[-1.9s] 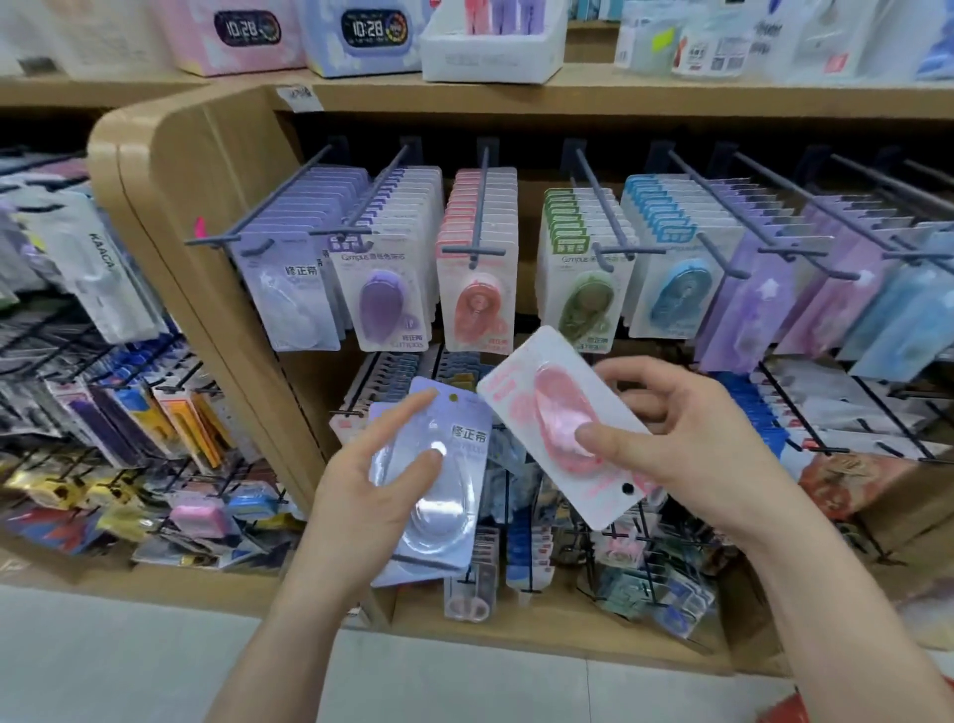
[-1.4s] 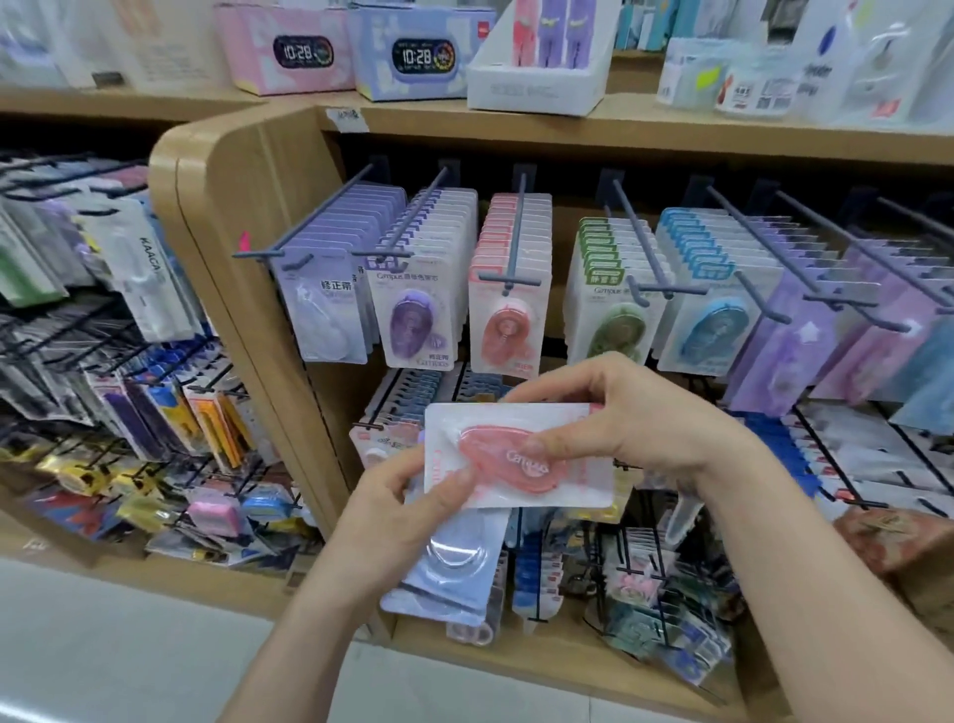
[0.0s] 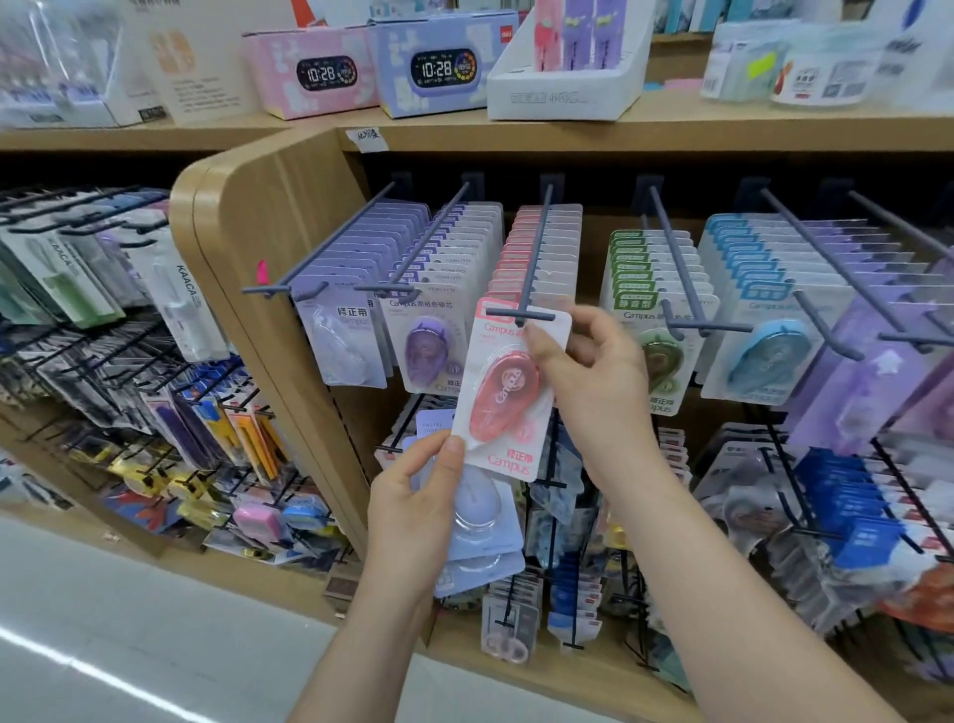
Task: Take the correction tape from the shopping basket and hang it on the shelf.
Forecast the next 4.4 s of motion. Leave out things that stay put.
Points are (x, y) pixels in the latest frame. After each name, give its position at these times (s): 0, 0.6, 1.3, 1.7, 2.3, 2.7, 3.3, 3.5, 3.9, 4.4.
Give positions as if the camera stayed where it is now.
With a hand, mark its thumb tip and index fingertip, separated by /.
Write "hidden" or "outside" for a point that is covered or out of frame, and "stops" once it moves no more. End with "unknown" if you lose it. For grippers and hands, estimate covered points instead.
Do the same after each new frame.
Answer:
pink Campus correction tape pack: (508, 391) (518, 355) (527, 366) stops
lavender correction tape pack: (471, 499) (453, 489) (491, 469) (499, 490) (494, 475) (425, 446) (343, 381) (326, 370) (319, 364) (324, 346)
lavender correction tape pack: (477, 564) (466, 569) (503, 536) (549, 519) (547, 496) (509, 485) (389, 472) (368, 471) (361, 476) (380, 468)
left hand: (458, 434)/(467, 428) (438, 447)/(451, 437) (472, 432)/(453, 397) (459, 432)/(470, 428) (409, 428)/(433, 432) (350, 397)/(368, 397) (307, 313)/(307, 318) (296, 293)/(298, 309) (296, 293)/(294, 281) (345, 364)/(299, 286)
right hand: (531, 327)/(538, 318) (518, 360)/(534, 387) (495, 537)/(500, 422) (510, 563)/(504, 429) (550, 517)/(538, 462) (502, 497)/(500, 470) (382, 425)/(385, 437) (353, 423)/(355, 440) (352, 422)/(362, 458) (363, 416)/(369, 453)

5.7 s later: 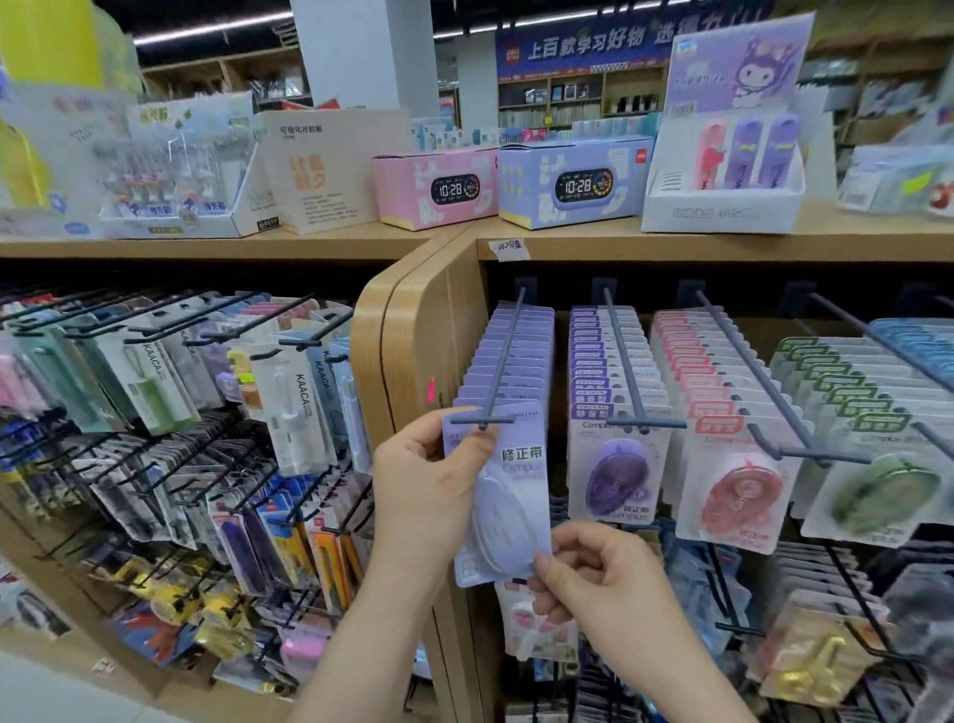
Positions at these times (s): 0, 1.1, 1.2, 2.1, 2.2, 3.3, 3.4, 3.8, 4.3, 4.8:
lavender correction tape pack: (501, 492) (499, 465) (496, 461) (478, 471) (478, 471) hidden hidden hidden hidden hidden
left hand: (494, 420)/(504, 412) (520, 512)/(483, 422) (515, 506)/(478, 419) outside outside outside outside outside outside outside
right hand: (535, 559)/(530, 566) (519, 524)/(513, 548) (525, 528)/(506, 532) outside outside outside outside outside outside outside

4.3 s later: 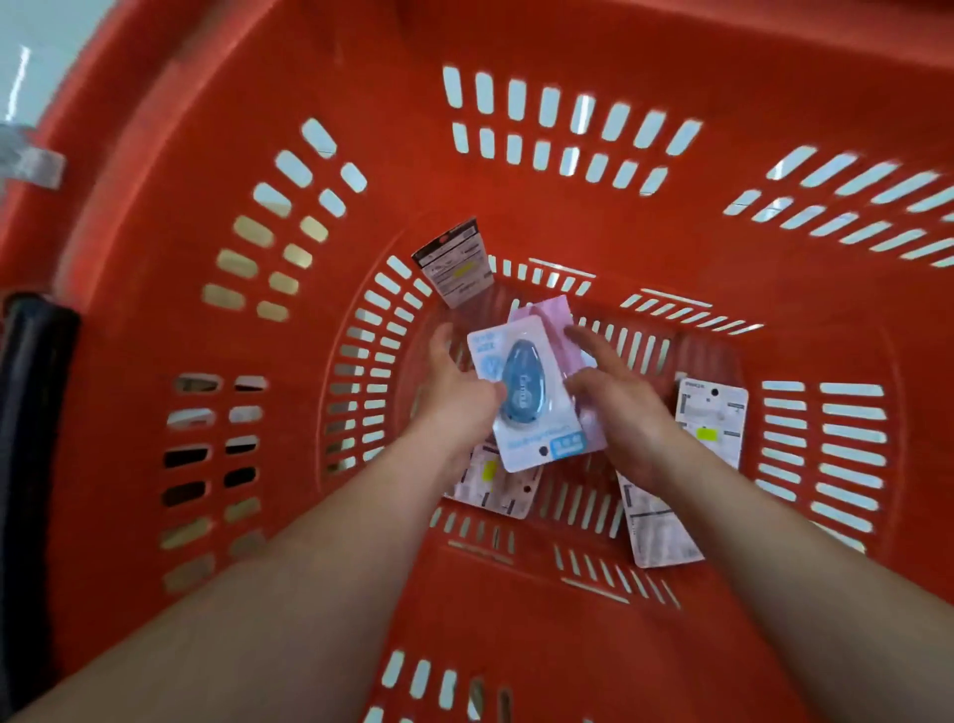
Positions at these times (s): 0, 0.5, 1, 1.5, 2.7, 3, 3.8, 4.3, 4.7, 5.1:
slim light blue correction tape pack: (497, 401) (533, 407) (563, 363) (544, 406) hidden hidden hidden hidden hidden hidden
blue Campus correction tape pack: (525, 391) (624, 400) (681, 371) (724, 377) hidden hidden hidden hidden hidden hidden
pink Campus correction tape pack: (492, 477) (512, 489) (628, 394) (659, 422) hidden hidden hidden hidden hidden hidden
left hand: (514, 391)/(468, 324) (472, 465)/(485, 444) (606, 396)/(606, 376) (547, 410)/(530, 423) unknown
right hand: (557, 382)/(550, 329) (605, 395)/(619, 353) (617, 371)/(605, 379) (632, 404)/(633, 390) unknown

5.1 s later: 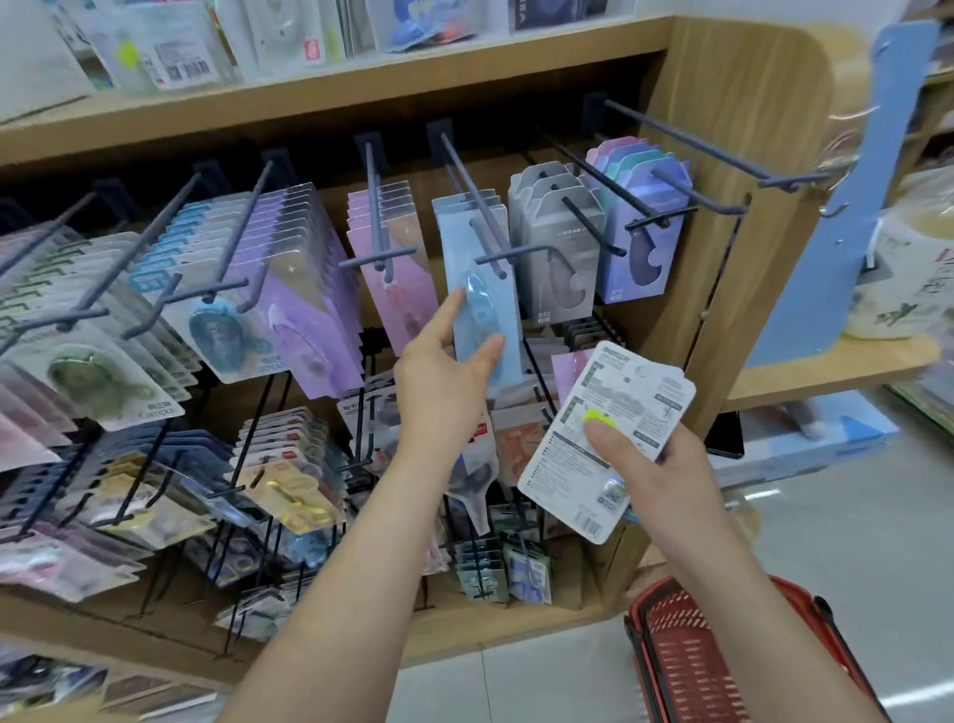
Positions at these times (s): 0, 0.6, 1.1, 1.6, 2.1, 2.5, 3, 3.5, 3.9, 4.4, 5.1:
slim pink correction tape pack: (569, 373) (566, 343) (566, 346) (515, 367) (462, 388) (420, 395) (414, 439) (429, 406) (339, 546) (351, 475) (442, 374)
blue Campus correction tape pack: hidden (604, 425) (626, 416) (550, 433) (517, 439) (481, 455) (462, 442) (483, 415) (476, 393) (413, 513) (482, 458)
pink Campus correction tape pack: (605, 441) (508, 427) (548, 447) (485, 457) (369, 473) (378, 521) (329, 551) (342, 618) (218, 606) (206, 537) (352, 442)
left hand: (498, 331)/(455, 278) (533, 436)/(510, 406) (575, 492)/(546, 394) (461, 397)/(476, 391) (337, 393)/(329, 371) (383, 430)/(379, 399) (325, 457)/(342, 448) (375, 484)/(393, 512) (275, 495)/(280, 492) (234, 392)/(229, 418) (361, 316)/(373, 322)
right hand: (590, 421)/(591, 401) (585, 400)/(558, 414) (580, 404)/(557, 394) (494, 478)/(487, 453) (505, 435)/(476, 401) (463, 458)/(474, 366) (457, 436)/(455, 399) (483, 418)/(479, 371) (468, 415)/(426, 417) (374, 538)/(369, 548) (460, 435)/(446, 447)

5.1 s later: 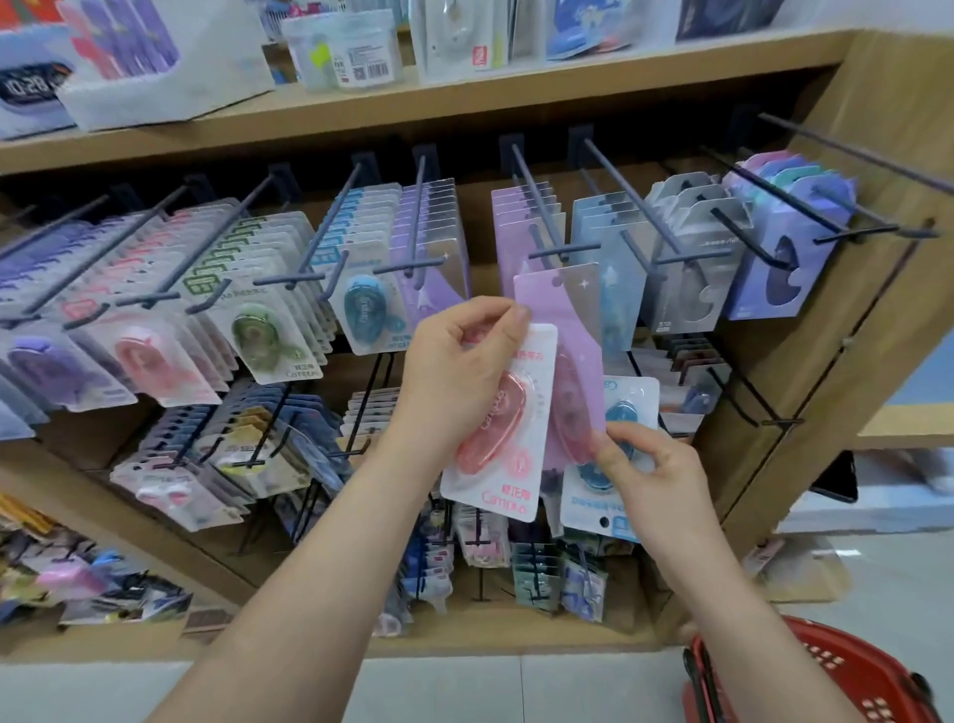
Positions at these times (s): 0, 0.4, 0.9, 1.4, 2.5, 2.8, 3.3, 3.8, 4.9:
slim pink correction tape pack: (568, 370) (561, 364) (543, 306) (530, 304) stops
blue Campus correction tape pack: (611, 455) (601, 468) (581, 415) (544, 467) (169, 510) (169, 487) (155, 494) (166, 482) (204, 442)
pink Campus correction tape pack: (502, 420) (495, 408) (471, 453) (475, 442) (98, 417) (104, 397) (103, 395) (116, 380) (136, 368)
left hand: (523, 304)/(538, 311) (517, 294)/(535, 300) (484, 346)/(505, 348) (456, 357)/(465, 352) (49, 349)/(66, 354) (58, 326)/(73, 338) (59, 323)/(80, 328) (140, 396)/(90, 342) (164, 465)/(151, 440)
right hand: (587, 430)/(577, 439) (591, 430)/(573, 464) (567, 366)/(562, 402) (506, 469)/(493, 469) (170, 474)/(155, 517) (167, 451)/(152, 487) (156, 454)/(139, 489) (172, 452)/(131, 460) (249, 407)/(263, 403)

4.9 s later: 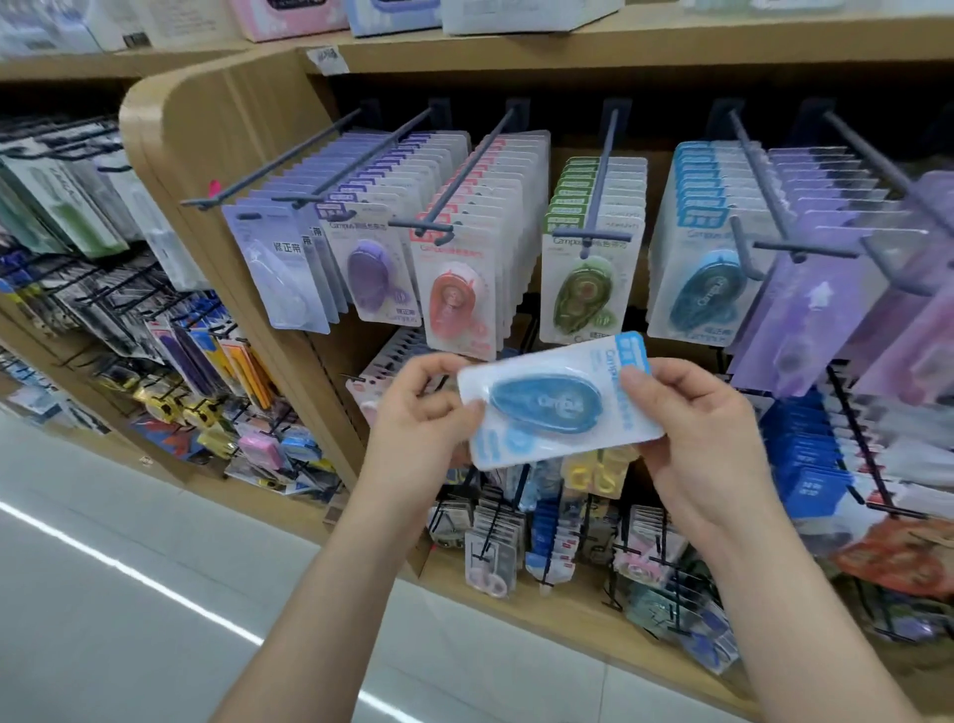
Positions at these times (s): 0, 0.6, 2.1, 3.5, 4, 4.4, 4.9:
blue Campus correction tape pack: (558, 401) (681, 416) (731, 346) (731, 320) hidden hidden hidden
left hand: (481, 405)/(479, 378) (658, 334)/(658, 340) (749, 274)/(750, 240) outside outside outside outside
right hand: (621, 378)/(621, 375) (721, 371)/(688, 361) (717, 410)/(701, 432) outside outside outside outside

